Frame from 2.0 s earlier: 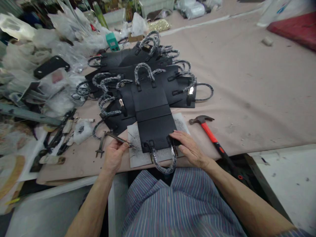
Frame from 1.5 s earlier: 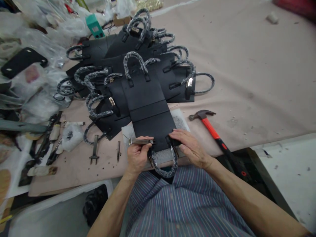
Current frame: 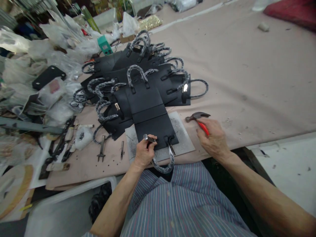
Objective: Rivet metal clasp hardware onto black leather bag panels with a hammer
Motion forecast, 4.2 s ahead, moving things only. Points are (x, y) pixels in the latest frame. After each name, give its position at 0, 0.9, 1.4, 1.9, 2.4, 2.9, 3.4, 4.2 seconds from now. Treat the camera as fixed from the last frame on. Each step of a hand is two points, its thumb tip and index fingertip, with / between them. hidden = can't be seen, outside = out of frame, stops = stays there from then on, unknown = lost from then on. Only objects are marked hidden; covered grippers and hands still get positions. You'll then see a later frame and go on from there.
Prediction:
claw hammer with red and black handle: (211, 139) (198, 119) (184, 139) (203, 123) (211, 139) stops
long narrow two-prong metal punch: (150, 139) (152, 137) (153, 140) (152, 138) (150, 141) (145, 144) (148, 152) (150, 158)
left hand: (154, 142)/(155, 139) (154, 143)/(156, 141) (154, 143)/(157, 141) (155, 143)/(156, 141) (155, 143)/(155, 139) (152, 144)/(152, 142) (154, 149)/(155, 145) (155, 151)/(156, 147)
right hand: (198, 129)/(194, 120) (192, 130)/(197, 137) (182, 148)/(190, 155) (196, 130)/(204, 137) (188, 131)/(186, 123) (172, 137)/(168, 131) stops

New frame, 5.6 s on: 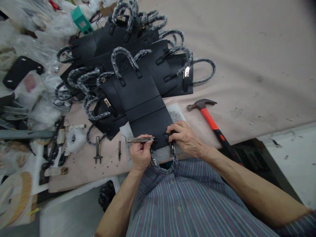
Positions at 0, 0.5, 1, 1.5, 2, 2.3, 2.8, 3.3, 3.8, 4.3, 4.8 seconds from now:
claw hammer with red and black handle: (216, 130) (216, 130) (216, 130) (216, 130) (216, 130) (214, 130) (227, 124) (201, 151) (227, 136) (216, 127) (216, 127)
long narrow two-prong metal punch: (140, 140) (142, 142) (146, 141) (145, 142) (150, 144) (149, 145) (148, 143) (151, 145) (150, 143) (149, 145) (116, 142)
left hand: (150, 140)/(148, 137) (151, 141)/(150, 139) (153, 141)/(154, 138) (153, 141)/(154, 139) (155, 141)/(157, 139) (155, 141)/(157, 139) (155, 141)/(157, 139) (156, 141)/(158, 139) (156, 141)/(159, 139) (158, 142)/(158, 137) (129, 133)/(132, 133)
right hand: (175, 137)/(169, 144) (174, 140)/(167, 142) (172, 139)/(166, 141) (173, 139)/(167, 139) (201, 126)/(195, 119) (215, 136)/(216, 131) (216, 141)/(223, 148) (207, 166)/(224, 172) (222, 152)/(238, 160) (189, 132)/(185, 121) (166, 143)/(160, 132)

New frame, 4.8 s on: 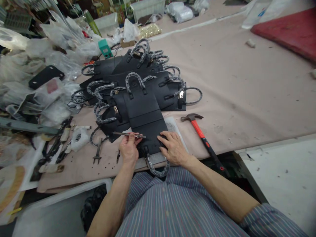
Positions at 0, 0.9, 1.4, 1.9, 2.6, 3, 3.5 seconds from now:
long narrow two-prong metal punch: (128, 134) (101, 151) (107, 149) stops
thin metal hole punch: (118, 156) (118, 156) (116, 152) (118, 150) (147, 141) stops
left hand: (134, 134)/(135, 135) (109, 151)/(109, 149) (117, 152)/(115, 154) (122, 149)/(118, 148) (149, 142)/(148, 141) (150, 142)/(149, 141) (151, 144)/(152, 143)

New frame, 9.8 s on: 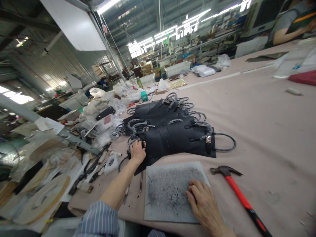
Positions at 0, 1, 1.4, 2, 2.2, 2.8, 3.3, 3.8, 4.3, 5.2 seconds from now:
wide two-prong metal punch: (121, 183) (121, 183) (121, 183) (121, 183) (121, 183) (121, 183) (121, 180) (121, 177) (146, 188) (149, 196)
black leather bag panel with handles and metal clasp: (166, 140) (163, 151) (172, 167) (172, 165) (169, 162) stops
left hand: (144, 148)/(143, 143) (142, 174)/(139, 178) (172, 209)/(171, 215) (173, 211)/(173, 226) (173, 208)/(171, 220) (160, 202)/(159, 214) (122, 180)/(121, 182) (126, 177)/(121, 181) (153, 191)/(153, 188) (159, 197)/(157, 195)
right hand: (189, 192)/(189, 194) (182, 178)/(177, 173) unknown

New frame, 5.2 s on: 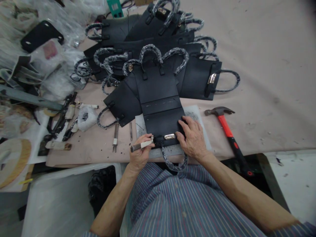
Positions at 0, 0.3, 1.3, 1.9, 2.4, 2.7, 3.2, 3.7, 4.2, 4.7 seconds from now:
claw hammer with red and black handle: (231, 138) (231, 138) (231, 138) (231, 138) (230, 140) (241, 143) hidden (207, 147) (233, 138) (233, 138)
wide two-prong metal punch: (142, 145) (143, 146) (145, 147) (151, 141) (153, 139) (154, 139) (154, 137) (153, 140) (152, 139) (149, 143)
left hand: (153, 143)/(151, 142) (153, 144)/(151, 142) (153, 143)/(153, 142) (156, 142)/(157, 141) (156, 143)/(157, 141) (156, 143)/(157, 142) (156, 142)/(158, 140) (155, 142)/(157, 140) (156, 142)/(157, 139) (155, 144)/(156, 142)
right hand: (177, 133)/(178, 122) (177, 132)/(178, 122) (178, 132)/(178, 121) (180, 132)/(179, 123) (225, 131)/(226, 137) (234, 128)/(222, 138) (258, 181)/(234, 176) (198, 148)/(205, 153) (195, 136)/(195, 126) (188, 139)/(184, 129)

